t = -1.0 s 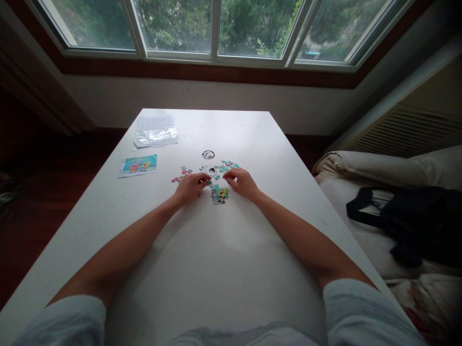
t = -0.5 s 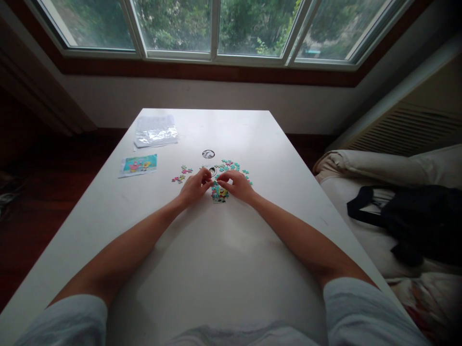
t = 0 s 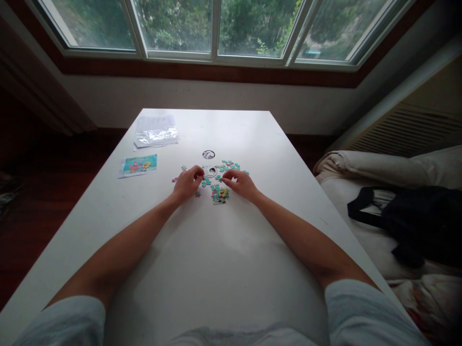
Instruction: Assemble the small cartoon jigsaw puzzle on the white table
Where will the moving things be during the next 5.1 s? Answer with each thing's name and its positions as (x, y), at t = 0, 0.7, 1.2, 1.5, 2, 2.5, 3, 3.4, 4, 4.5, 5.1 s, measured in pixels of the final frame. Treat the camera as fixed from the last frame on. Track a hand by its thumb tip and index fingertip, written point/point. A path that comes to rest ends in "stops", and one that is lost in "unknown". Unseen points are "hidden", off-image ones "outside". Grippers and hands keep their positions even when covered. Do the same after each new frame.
left hand: (201, 177)/(204, 176) (197, 177)/(200, 176) (211, 193)/(216, 191) (213, 197)/(219, 194) (212, 195)/(219, 193) (213, 194)/(218, 193) (212, 192)/(219, 190) (197, 174)/(200, 172) (203, 180)/(206, 180) (206, 184)/(210, 185) (215, 198)/(222, 195)
right hand: (223, 180)/(223, 180) (230, 180)/(227, 178) (228, 181)/(227, 181) (226, 181)/(225, 181) (224, 183)/(223, 183) (223, 183)/(223, 184) (227, 179)/(226, 180) (238, 169)/(237, 170) (230, 179)/(227, 179) stops

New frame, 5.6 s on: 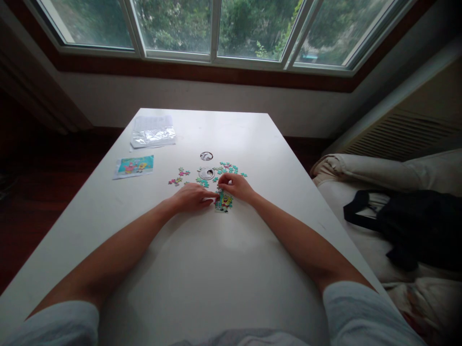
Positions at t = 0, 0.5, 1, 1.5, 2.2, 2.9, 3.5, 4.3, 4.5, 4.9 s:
left hand: (211, 201)/(218, 199) (211, 201)/(218, 199) (211, 200)/(218, 199) (214, 201)/(221, 196) (213, 201)/(220, 198) (206, 187)/(213, 182) (201, 180)/(201, 170) (188, 172)/(191, 168) (186, 172)/(189, 167) (195, 177)/(198, 174)
right hand: (220, 186)/(219, 186) (219, 187)/(219, 187) (218, 187)/(219, 187) (232, 173)/(230, 173) (245, 165)/(241, 166) (225, 180)/(223, 171) (224, 178)/(222, 172) (221, 183)/(215, 174) stops

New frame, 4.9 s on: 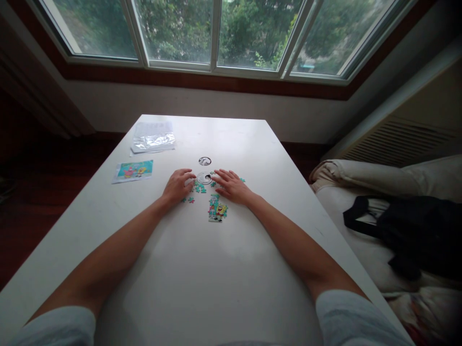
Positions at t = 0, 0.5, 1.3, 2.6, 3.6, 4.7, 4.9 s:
small teal puzzle piece: hidden (197, 185) (194, 183) (198, 186) (209, 192) stops
left hand: (193, 182)/(196, 179) (196, 185)/(198, 183) (194, 183)/(196, 183) (198, 185)/(198, 185) (207, 192)/(208, 193) (204, 190)/(206, 192) (203, 190)/(205, 190)
right hand: (216, 190)/(211, 178) (218, 186)/(213, 179) (218, 191)/(214, 187) (216, 202)/(213, 192) (216, 201)/(215, 194) (224, 183)/(223, 183) (234, 175)/(231, 177)

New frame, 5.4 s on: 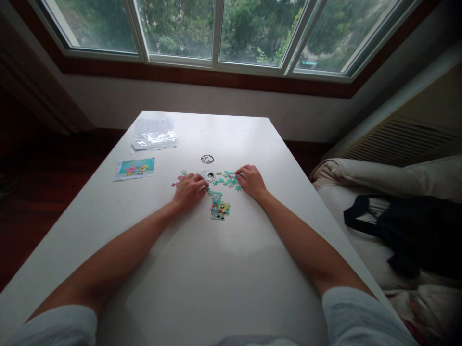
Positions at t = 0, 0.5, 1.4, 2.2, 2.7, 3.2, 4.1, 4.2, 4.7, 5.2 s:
left hand: (206, 188)/(209, 188) (215, 200)/(218, 196) (212, 195)/(216, 193) (216, 210)/(222, 204) (215, 206)/(220, 202) (214, 200)/(215, 201) (183, 171)/(185, 168) (186, 172)/(188, 167) (185, 165)/(194, 161) (182, 161)/(193, 166)
right hand: (238, 176)/(235, 175) (231, 179)/(228, 173) (234, 179)/(233, 177) (229, 180)/(229, 180) (226, 184)/(225, 184) (224, 188)/(222, 189) (237, 177)/(234, 169) (231, 183)/(230, 171) (221, 196)/(218, 178) (221, 190)/(219, 176)

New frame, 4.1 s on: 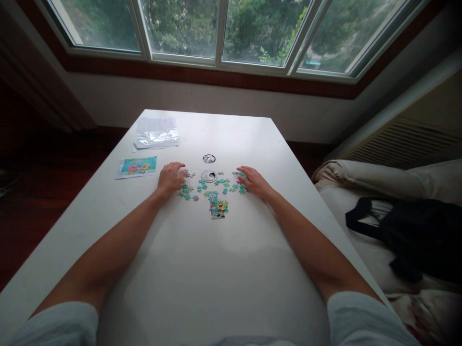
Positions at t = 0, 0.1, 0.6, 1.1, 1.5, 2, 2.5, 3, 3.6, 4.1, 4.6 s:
small teal puzzle piece: hidden hidden hidden hidden hidden hidden hidden hidden (194, 183) (202, 183) (214, 191)
left hand: (185, 170)/(187, 167) (188, 171)/(190, 166) (187, 164)/(196, 160) (184, 160)/(195, 165) (188, 171)/(192, 170) (193, 183)/(197, 181) (191, 186)/(194, 186) (195, 190)/(198, 187) (194, 187)/(195, 188) (206, 181)/(199, 181) (218, 190)/(208, 190)
right hand: (239, 177)/(236, 169) (233, 183)/(232, 171) (223, 196)/(220, 178) (223, 189)/(221, 176) (225, 187)/(222, 176) (228, 186)/(225, 175) (231, 184)/(228, 174) (231, 184)/(228, 174) (232, 184)/(228, 174) (225, 186)/(222, 183) (219, 197)/(217, 198)

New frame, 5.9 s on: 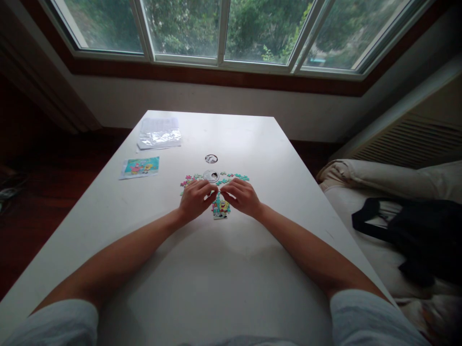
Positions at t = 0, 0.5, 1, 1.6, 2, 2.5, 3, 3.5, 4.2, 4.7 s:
partly assembled cartoon puzzle: (221, 208) (223, 206) (224, 200) (225, 197) (225, 198) (224, 198) stops
small teal puzzle piece: (219, 188) (220, 184) (227, 185) (230, 187) (228, 187) (228, 189) (226, 194) (229, 201) stops
left hand: (216, 191)/(216, 193) (221, 209)/(221, 207) (218, 208)/(221, 202) (218, 207)/(223, 190) (216, 200)/(219, 192) (216, 206)/(221, 200) stops
right hand: (222, 195)/(219, 194) (225, 187)/(223, 188) (231, 186)/(230, 187) (234, 186)/(233, 188) (233, 188)/(231, 189) (231, 189)/(231, 192) (230, 196)/(229, 199) (229, 205)/(232, 209) (230, 205)/(230, 207) (229, 207)/(228, 208)

